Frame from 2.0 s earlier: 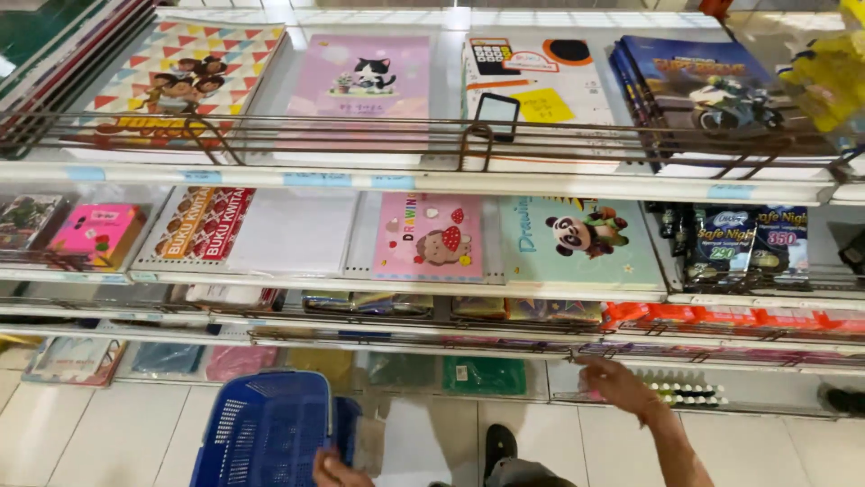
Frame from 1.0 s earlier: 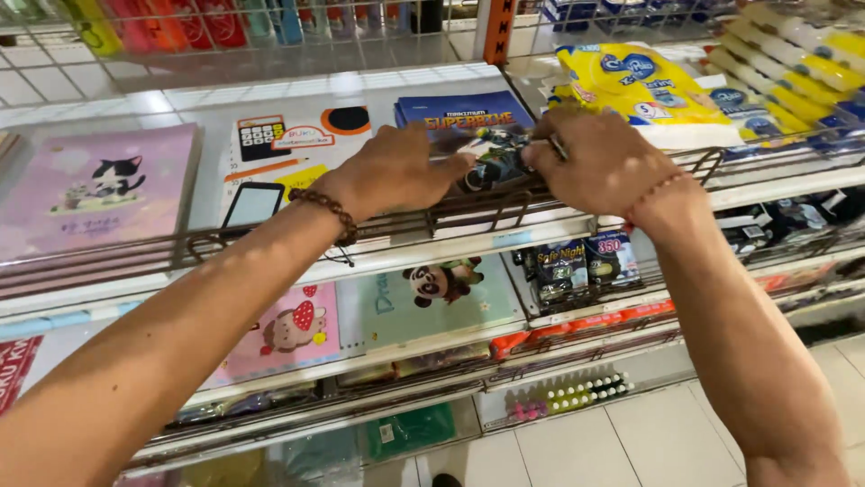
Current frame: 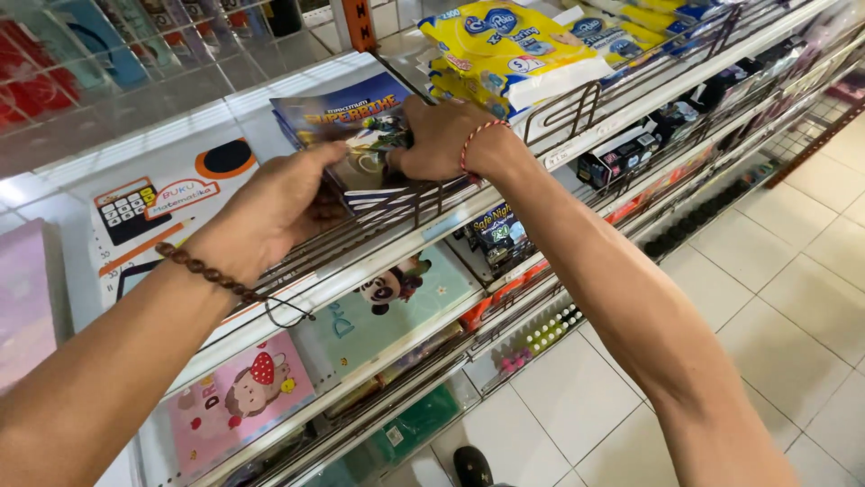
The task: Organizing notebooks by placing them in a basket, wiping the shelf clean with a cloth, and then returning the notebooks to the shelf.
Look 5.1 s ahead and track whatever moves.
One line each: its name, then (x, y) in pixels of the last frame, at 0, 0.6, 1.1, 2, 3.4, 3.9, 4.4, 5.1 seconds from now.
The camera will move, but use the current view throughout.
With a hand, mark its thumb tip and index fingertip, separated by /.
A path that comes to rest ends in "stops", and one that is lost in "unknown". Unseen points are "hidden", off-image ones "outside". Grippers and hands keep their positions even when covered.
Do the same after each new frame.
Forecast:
stack of blue Superbike notebooks: (359, 141) (321, 86) (212, 270) outside outside outside hidden hidden
left hand: (339, 146)/(350, 159) (291, 104)/(287, 107) outside/(9, 408) outside outside outside outside (65, 249)/(60, 282)
right hand: (390, 159)/(418, 117) (379, 105)/(394, 76) (320, 398)/(318, 153) outside outside outside (101, 253)/(132, 202) (141, 250)/(194, 218)

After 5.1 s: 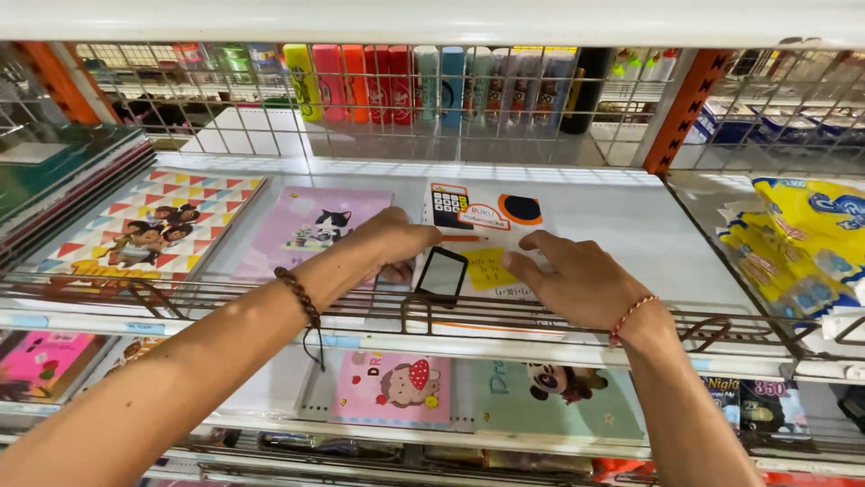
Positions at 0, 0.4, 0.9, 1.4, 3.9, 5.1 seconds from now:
stack of white math notebooks: (487, 252) (490, 255) (506, 200) (512, 252) outside outside
left hand: (440, 236)/(421, 254) (448, 227)/(436, 253) (481, 179)/(472, 174) (379, 278)/(390, 216) outside outside
right hand: (508, 260)/(527, 251) (512, 261)/(528, 256) (528, 255)/(552, 215) (583, 292)/(563, 250) outside outside

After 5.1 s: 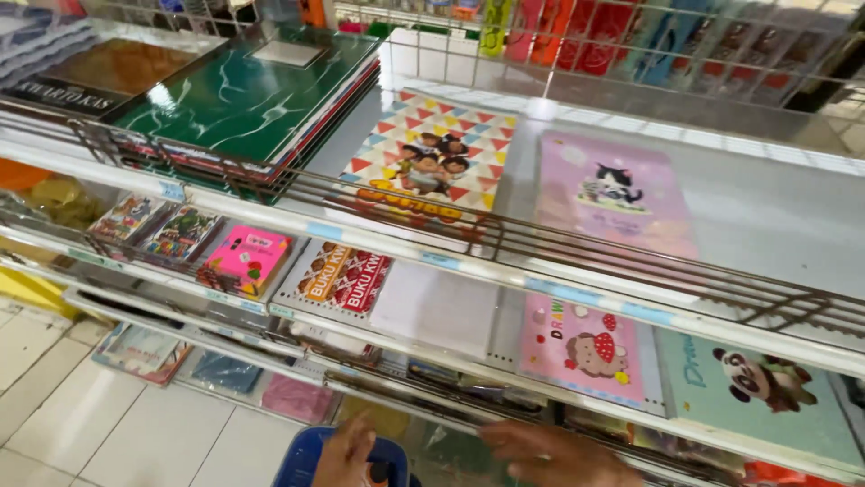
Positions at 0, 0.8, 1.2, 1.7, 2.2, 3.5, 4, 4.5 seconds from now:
stack of pink cat notebooks: (611, 196) (638, 167) (644, 166) (656, 160) (684, 79) outside outside outside
left hand: (370, 433)/(366, 410) (643, 148)/(575, 173) (623, 156)/(572, 158) (616, 134)/(575, 142) (632, 82)/(636, 117) outside outside outside
right hand: (510, 464)/(488, 438) (719, 196)/(708, 217) (722, 202)/(720, 231) (728, 201)/(708, 203) (794, 158)/(742, 150) outside outside outside

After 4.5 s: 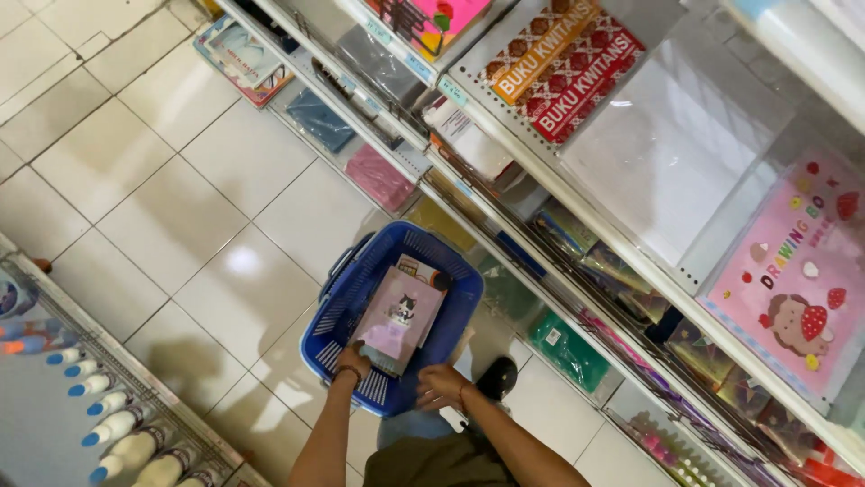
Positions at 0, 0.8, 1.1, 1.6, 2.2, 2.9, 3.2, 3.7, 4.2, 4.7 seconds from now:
stack of pink cat notebooks: (399, 317) (426, 311) stops
stack of Jumbo cartoon notebooks: hidden hidden hidden outside outside hidden hidden hidden (459, 339) (417, 363)
left hand: (365, 355)/(364, 339) (625, 162)/(655, 127) unknown
right hand: (421, 378)/(417, 378) outside outside outside outside outside unknown

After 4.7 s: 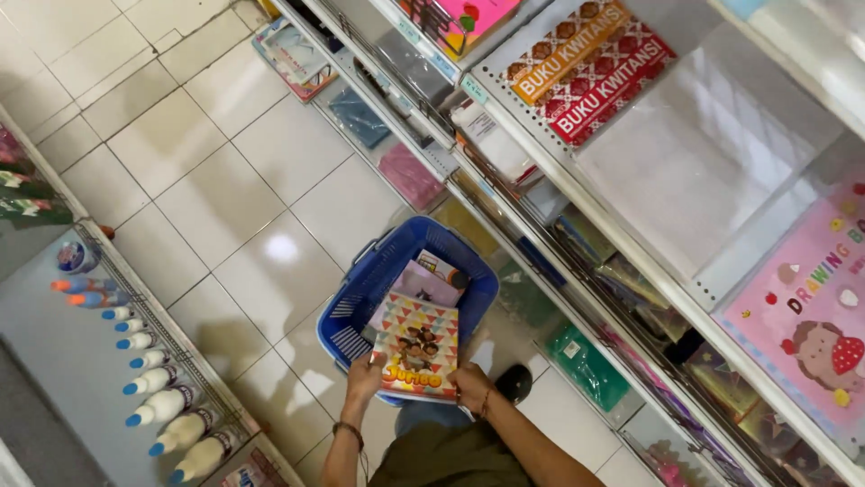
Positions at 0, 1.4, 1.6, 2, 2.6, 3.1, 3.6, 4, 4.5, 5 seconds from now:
stack of Jumbo cartoon notebooks: (416, 348) (446, 398) stops
left hand: (384, 355)/(385, 357) outside outside outside outside outside outside outside outside outside
right hand: (447, 380)/(440, 367) outside outside outside outside outside outside outside outside outside

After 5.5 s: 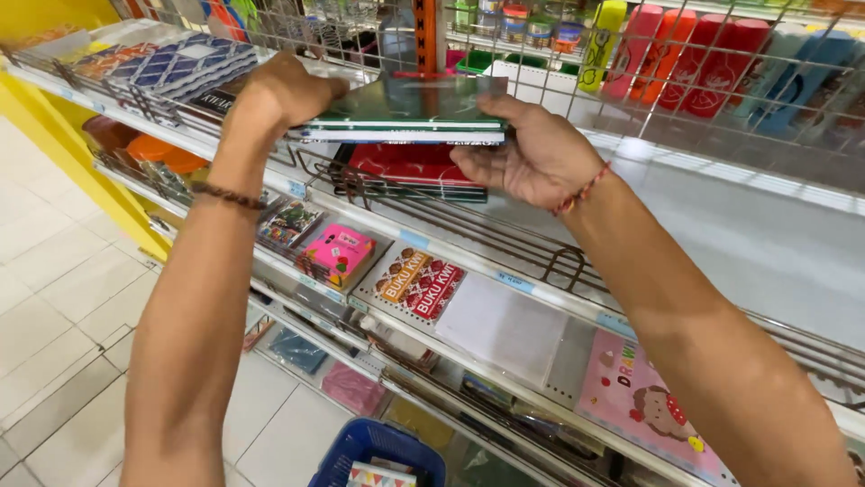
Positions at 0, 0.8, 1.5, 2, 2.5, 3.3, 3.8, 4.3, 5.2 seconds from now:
green marbled hardcover notebooks: (406, 108) (272, 449) outside outside outside (393, 479) stops
red marbled hardcover notebook stack: (412, 162) (412, 162) (412, 162) (412, 162) (412, 162) (414, 122) (430, 119) (428, 106) (420, 105)
left hand: (340, 90)/(311, 93) outside outside outside outside (368, 101)/(340, 100) (373, 129)/(345, 135) (356, 90)/(324, 110) (350, 91)/(337, 110)
right hand: (486, 97)/(473, 114) outside/(306, 481) outside outside outside (458, 142)/(506, 176) (460, 142)/(494, 168) (475, 119)/(487, 142) (490, 106)/(477, 129)

